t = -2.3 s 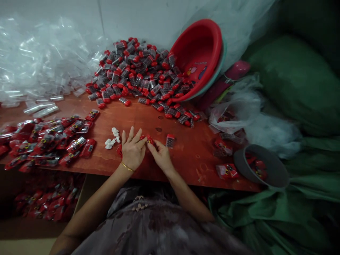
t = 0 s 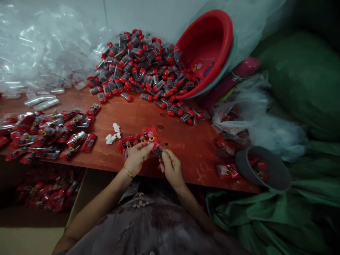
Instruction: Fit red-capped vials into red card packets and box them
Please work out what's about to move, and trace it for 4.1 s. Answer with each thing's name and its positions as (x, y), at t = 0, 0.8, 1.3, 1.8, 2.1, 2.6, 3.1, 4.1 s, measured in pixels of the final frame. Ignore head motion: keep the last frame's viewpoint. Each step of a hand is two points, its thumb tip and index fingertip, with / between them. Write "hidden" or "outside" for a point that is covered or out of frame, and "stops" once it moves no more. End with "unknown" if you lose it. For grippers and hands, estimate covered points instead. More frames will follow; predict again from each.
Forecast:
red card packet: (153, 142) (153, 141) (149, 139) (144, 145) hidden hidden hidden hidden
red-capped vial: (158, 150) (158, 147) (153, 144) hidden hidden hidden hidden hidden
heap of red-capped vials: (142, 69) (142, 69) (142, 69) (142, 69) (142, 69) (142, 69) (129, 72) (141, 80)
left hand: (156, 146)/(151, 144) (157, 146)/(152, 146) (157, 145)/(154, 146) (147, 143)/(147, 147) (64, 134)/(73, 130) (37, 133)/(47, 119) unknown
right hand: (163, 153)/(159, 157) (162, 152)/(157, 156) (157, 148)/(153, 152) (148, 151)/(152, 152) (155, 153)/(154, 157) (147, 140)/(149, 145) (115, 50)/(121, 40) (134, 89)/(133, 81)

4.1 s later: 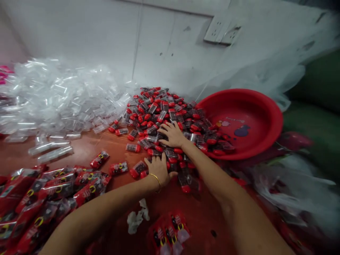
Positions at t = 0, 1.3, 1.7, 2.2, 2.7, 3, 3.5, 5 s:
heap of red-capped vials: (165, 129) (175, 135) stops
pile of filled red packets: (50, 198) (60, 223) outside outside stops
crumpled white tissue: (138, 217) (138, 217) (138, 217) (138, 217) (138, 217) (142, 208) (129, 209) (137, 229)
left hand: (177, 169)/(164, 153) (89, 178)/(93, 163) (40, 220)/(53, 195) outside outside/(70, 241) (141, 224)/(139, 206) (134, 226)/(132, 216) (175, 243)/(166, 220)
right hand: (160, 141)/(158, 131) (84, 230)/(87, 175) outside/(35, 219) outside/(76, 217) unknown

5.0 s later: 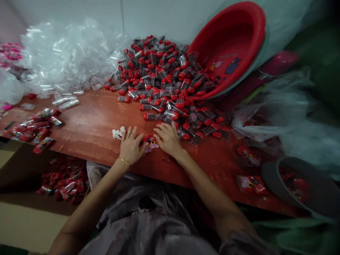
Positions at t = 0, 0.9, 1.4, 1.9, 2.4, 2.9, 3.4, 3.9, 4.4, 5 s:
red card packet: hidden hidden (157, 135) (156, 148) (155, 153) (157, 151) (157, 152) (156, 151) (162, 151) (161, 155)
red-capped vial: hidden hidden hidden (179, 139) (177, 147) (181, 156) (183, 158) (186, 156) (175, 165) (165, 165)
left hand: (145, 143)/(142, 135) (152, 142)/(154, 141) (156, 142)/(153, 131) (157, 151)/(153, 151) (153, 146)/(148, 149) (153, 144)/(151, 149) (154, 144)/(149, 149) (151, 143)/(149, 150) (157, 147)/(155, 150) (158, 150)/(157, 151)
right hand: (155, 134)/(153, 129) (162, 144)/(160, 142) (160, 139)/(158, 144) (160, 151)/(159, 158) (181, 149)/(177, 139) (179, 158)/(182, 151) (189, 160)/(187, 153) (189, 159)/(186, 154) (178, 166)/(178, 168) (168, 165)/(166, 165)

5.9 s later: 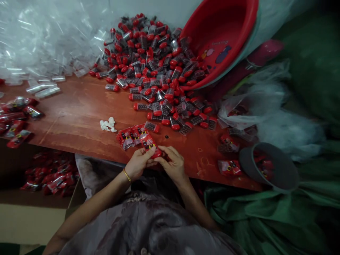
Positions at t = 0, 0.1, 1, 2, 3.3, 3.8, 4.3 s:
red card packet: (149, 145) (150, 145) hidden (69, 129) stops
red card packet: hidden hidden hidden (146, 132) (152, 143) stops
red-capped vial: hidden hidden (169, 136) (170, 140) (176, 144) (178, 146) (175, 156)
right hand: (156, 158)/(156, 146) (156, 157)/(156, 146) (171, 140)/(171, 133) (169, 143)/(169, 137) (185, 150)/(186, 143) (177, 148)/(176, 144) (181, 155)/(173, 151)

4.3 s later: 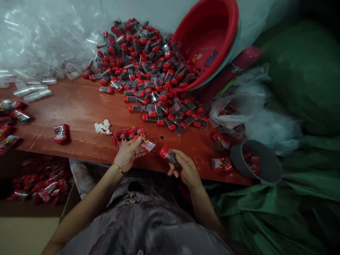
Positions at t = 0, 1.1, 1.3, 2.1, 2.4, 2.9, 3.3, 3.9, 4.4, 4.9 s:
red card packet: (146, 144) (148, 142) (149, 139) (143, 138) (142, 139) (141, 140) (103, 128) (32, 142) stops
red-capped vial: (169, 156) (156, 148) (157, 147) (151, 147) (148, 147) (146, 146) hidden hidden hidden hidden
red card packet: hidden hidden hidden hidden hidden hidden hidden hidden (141, 133) (150, 137)
left hand: (144, 137)/(142, 142) (155, 143)/(152, 147) (156, 144)/(156, 146) (155, 145)/(155, 148) (150, 142)/(153, 147) (146, 141)/(145, 143) (105, 128)/(107, 131) (139, 135)/(141, 130) (139, 134)/(142, 131) unknown
right hand: (176, 154)/(168, 151) (162, 151)/(157, 147) (161, 150)/(157, 147) (154, 151)/(150, 147) (154, 150)/(152, 151) (150, 151)/(149, 149) (154, 132)/(157, 128) (167, 143)/(167, 140) (165, 144)/(164, 140) (153, 136)/(154, 147)

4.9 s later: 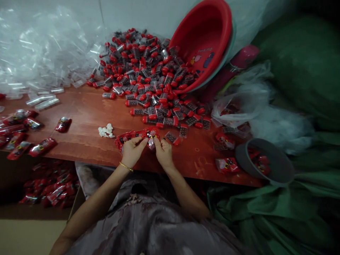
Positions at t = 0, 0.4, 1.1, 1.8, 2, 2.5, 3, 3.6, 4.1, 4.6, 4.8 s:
red card packet: (152, 139) (159, 130) (148, 139) (145, 140) (146, 141) (149, 145) (148, 145) (148, 141) (143, 144) (139, 142) (144, 142)
red-capped vial: (173, 139) hidden hidden (167, 145) (168, 149) (161, 155) (161, 156) (159, 151) (155, 150) (150, 150) (154, 151)
right hand: (154, 138)/(156, 149) (160, 132)/(157, 139) (163, 139)/(162, 140) (171, 150)/(167, 141) (169, 154)/(170, 147) (163, 160)/(163, 152) (161, 162)/(162, 152) (160, 155)/(160, 147) (153, 155)/(155, 146) (149, 154)/(151, 145) (149, 154)/(153, 145)

